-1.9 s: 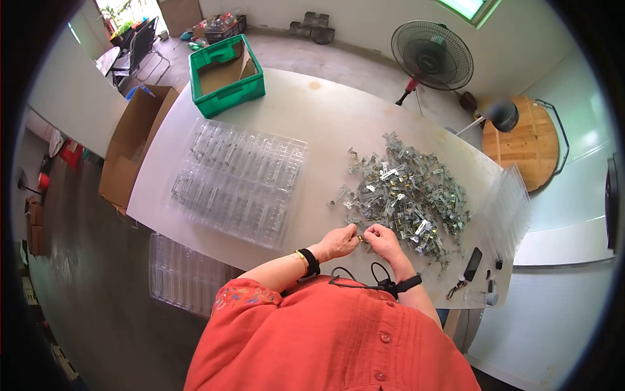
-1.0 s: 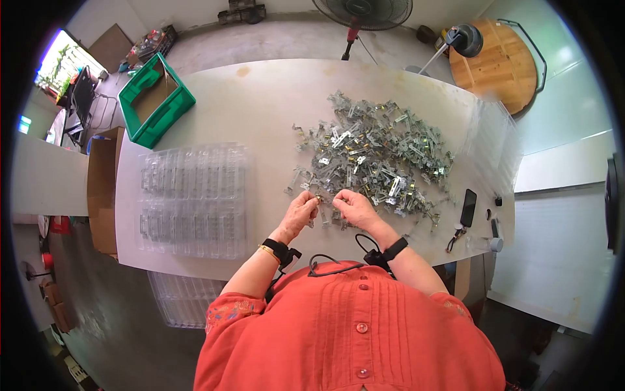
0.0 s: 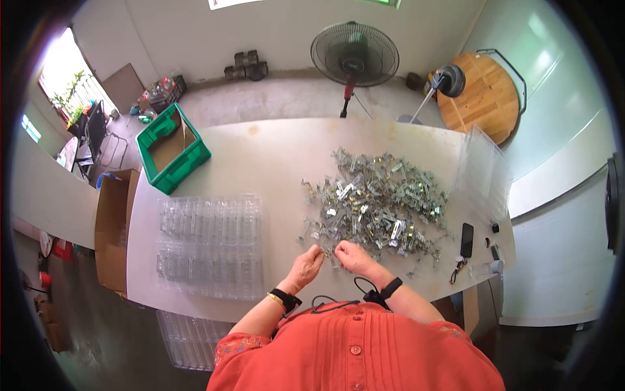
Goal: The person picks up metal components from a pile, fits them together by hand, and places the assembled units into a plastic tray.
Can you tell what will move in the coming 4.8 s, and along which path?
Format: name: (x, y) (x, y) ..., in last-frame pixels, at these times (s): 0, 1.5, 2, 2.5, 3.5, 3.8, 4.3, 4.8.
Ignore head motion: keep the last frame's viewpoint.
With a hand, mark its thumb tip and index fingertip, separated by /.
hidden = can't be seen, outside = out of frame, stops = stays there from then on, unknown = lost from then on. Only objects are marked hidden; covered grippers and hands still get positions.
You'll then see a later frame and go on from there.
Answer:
silver metal bracket: (327, 252) (332, 246) (339, 235) (333, 240) (328, 256) (337, 257) (336, 244) (341, 247)
left hand: (323, 255)/(319, 255) (322, 233)/(331, 242) (333, 237)/(336, 228) (324, 234)/(329, 235) (333, 258)/(332, 257) (340, 265)/(340, 264) (334, 242)/(335, 244) (342, 248)/(341, 247)
right hand: (335, 251)/(336, 252) (346, 244)/(344, 247) (358, 235)/(355, 238) (348, 240)/(347, 244) (333, 252)/(333, 253) (342, 243)/(343, 245) (348, 245)/(347, 247) (349, 244)/(347, 244)

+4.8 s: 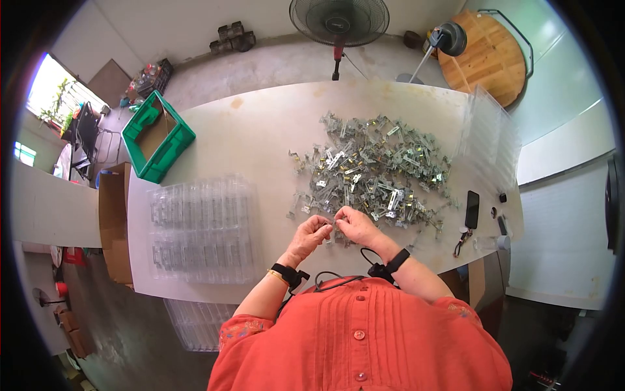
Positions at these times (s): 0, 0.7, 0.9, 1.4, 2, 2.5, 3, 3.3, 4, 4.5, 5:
silver metal bracket: (330, 224) (324, 236) (326, 234) (328, 227) (341, 216) (341, 215) (333, 223) (325, 230) (314, 233) (296, 215) (179, 241)
small thin metal pin: hidden hidden hidden hidden hidden hidden hidden hidden (322, 228) (330, 212) (329, 223)
left hand: (330, 226)/(330, 224) (328, 242)/(320, 225) (326, 243)/(319, 222) (320, 230)/(321, 223) (332, 221)/(332, 219) (340, 222)/(335, 216) (330, 231)/(323, 226) (321, 236)/(314, 231) (313, 240)/(308, 236) (302, 227)/(297, 223) (185, 241)/(181, 242)
right hand: (338, 220)/(337, 219) (323, 227)/(323, 228) (328, 220)/(328, 221) (337, 218)/(337, 220) (355, 209)/(353, 211) (349, 216)/(348, 216) (340, 223)/(340, 224) (333, 233)/(335, 236) (323, 223)/(322, 225) (334, 209)/(332, 210) (335, 218)/(334, 219)

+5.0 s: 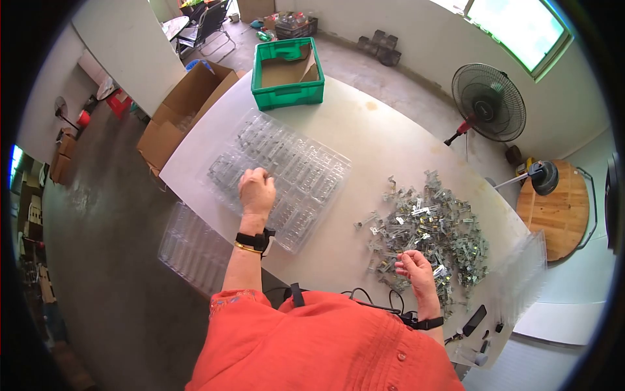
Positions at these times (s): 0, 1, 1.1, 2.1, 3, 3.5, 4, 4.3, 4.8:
silver metal bracket: (264, 173) (255, 186) (256, 184) hidden hidden hidden hidden hidden hidden
silver metal bracket: hidden hidden hidden (372, 224) (417, 268) (415, 267) (402, 256) (408, 259) (423, 269)
small thin metal pin: (398, 255) (387, 256) (392, 254) (424, 277) (420, 263) (429, 262) (406, 261) (414, 263) (429, 271)
left hand: (270, 177)/(265, 175) (255, 198)/(254, 196) (257, 196)/(255, 193) (368, 221)/(367, 219) (419, 274)/(417, 265) (414, 263)/(410, 268) (403, 249)/(402, 258) (407, 253)/(405, 259) (420, 267)/(416, 270)
right hand: (406, 255)/(403, 255) (395, 255)/(392, 255) (399, 255)/(396, 256) (424, 280)/(420, 281) (420, 264)/(416, 263) (430, 266)/(426, 266) (410, 264)/(406, 265) (418, 269)/(415, 269) (431, 276)/(430, 276)

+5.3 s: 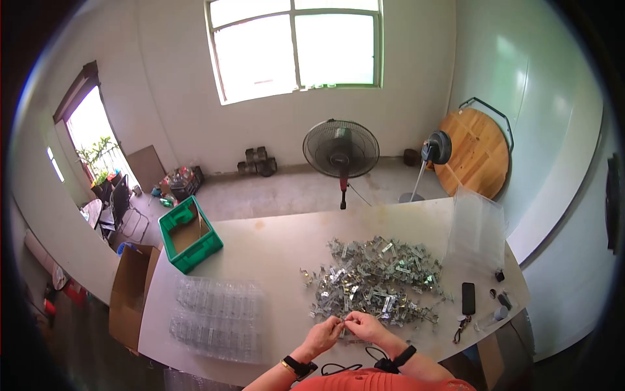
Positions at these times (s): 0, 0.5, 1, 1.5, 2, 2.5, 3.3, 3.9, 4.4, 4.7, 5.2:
silver metal bracket: (342, 323) (311, 318) (329, 323) (348, 321) (332, 326) (312, 324) (344, 319) (330, 323) (317, 317) (322, 320) (338, 310)
small thin metal pin: (340, 316) (323, 319) (338, 323) (356, 320) (342, 326) (322, 329) hidden hidden hidden hidden hidden
left hand: (342, 325)/(339, 323) (302, 316)/(309, 322) (320, 317)/(326, 324) (339, 319)/(344, 323) (328, 323)/(329, 328) (310, 324)/(309, 330) (345, 315)/(343, 322) (329, 317)/(330, 325) (311, 308)/(317, 318) (316, 314)/(319, 321) (322, 304)/(340, 302)
right hand: (346, 322)/(345, 323) (328, 321)/(327, 323) (343, 323)/(342, 325) (361, 321)/(362, 321) (346, 327)/(348, 327) (327, 329)/(327, 332) (348, 315)/(344, 319) (335, 322)/(333, 322) (326, 317)/(324, 319) (330, 315)/(328, 316) (354, 307)/(350, 309)

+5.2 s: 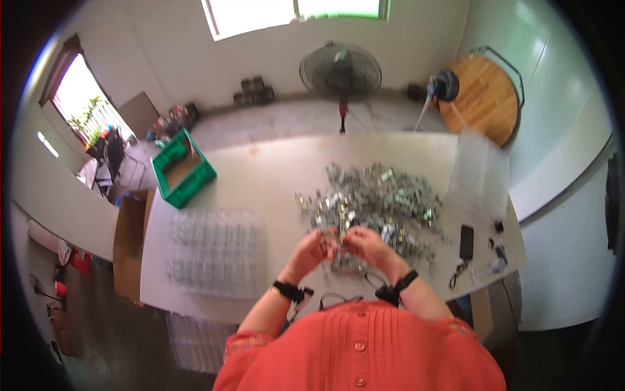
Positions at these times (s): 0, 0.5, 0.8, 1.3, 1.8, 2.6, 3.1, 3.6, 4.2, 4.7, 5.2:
silver metal bracket: (332, 238) (333, 244) (325, 245) (317, 244) (332, 250) (323, 246) (316, 244) (330, 250) (341, 249) (332, 244) (325, 235)
small thin metal pin: hidden (343, 242) (329, 243) (323, 243) (334, 245) (335, 238) (325, 241) hidden hidden hidden hidden
left hand: (316, 229)/(334, 229) (321, 232)/(332, 239) (317, 240)/(325, 246) (313, 244)/(313, 249) (330, 251)/(324, 253) (317, 240)/(324, 248) (310, 243)/(314, 250) (326, 253)/(321, 255) (337, 254)/(334, 252) (323, 249)/(325, 248) (319, 246)/(321, 244)
right hand: (349, 235)/(345, 237) (349, 241)/(347, 244) (334, 243)/(333, 246) (328, 244)/(329, 246) (338, 246)/(337, 246) (339, 239)/(337, 239) (330, 241)/(329, 241) (339, 243)/(332, 244) (345, 241)/(343, 243) (341, 233)/(338, 234) (336, 231)/(335, 230)

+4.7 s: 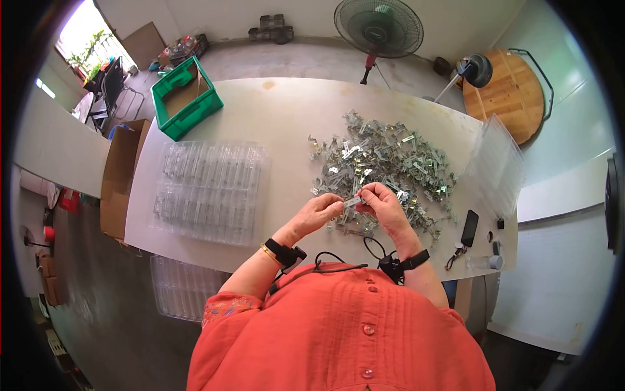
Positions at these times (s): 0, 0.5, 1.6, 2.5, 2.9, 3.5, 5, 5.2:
silver metal bracket: (352, 201) (345, 189) (353, 195) (329, 193) (291, 166) (194, 161) (210, 159) hidden
small thin metal pin: hidden hidden (364, 201) (338, 186) (344, 170) (334, 188) (341, 186) (351, 188)
left hand: (341, 205)/(342, 203) (337, 200)/(338, 198) (350, 206)/(343, 199) (325, 206)/(321, 198) (292, 173)/(291, 168) (195, 166)/(191, 165) (215, 165)/(210, 164) (262, 162)/(257, 161)
right hand: (365, 191)/(360, 192) (359, 188)/(358, 186) (366, 206)/(366, 207) (345, 184)/(341, 183) (351, 169)/(348, 168) (341, 187)/(337, 188) (348, 186)/(343, 188) (358, 189)/(353, 189)

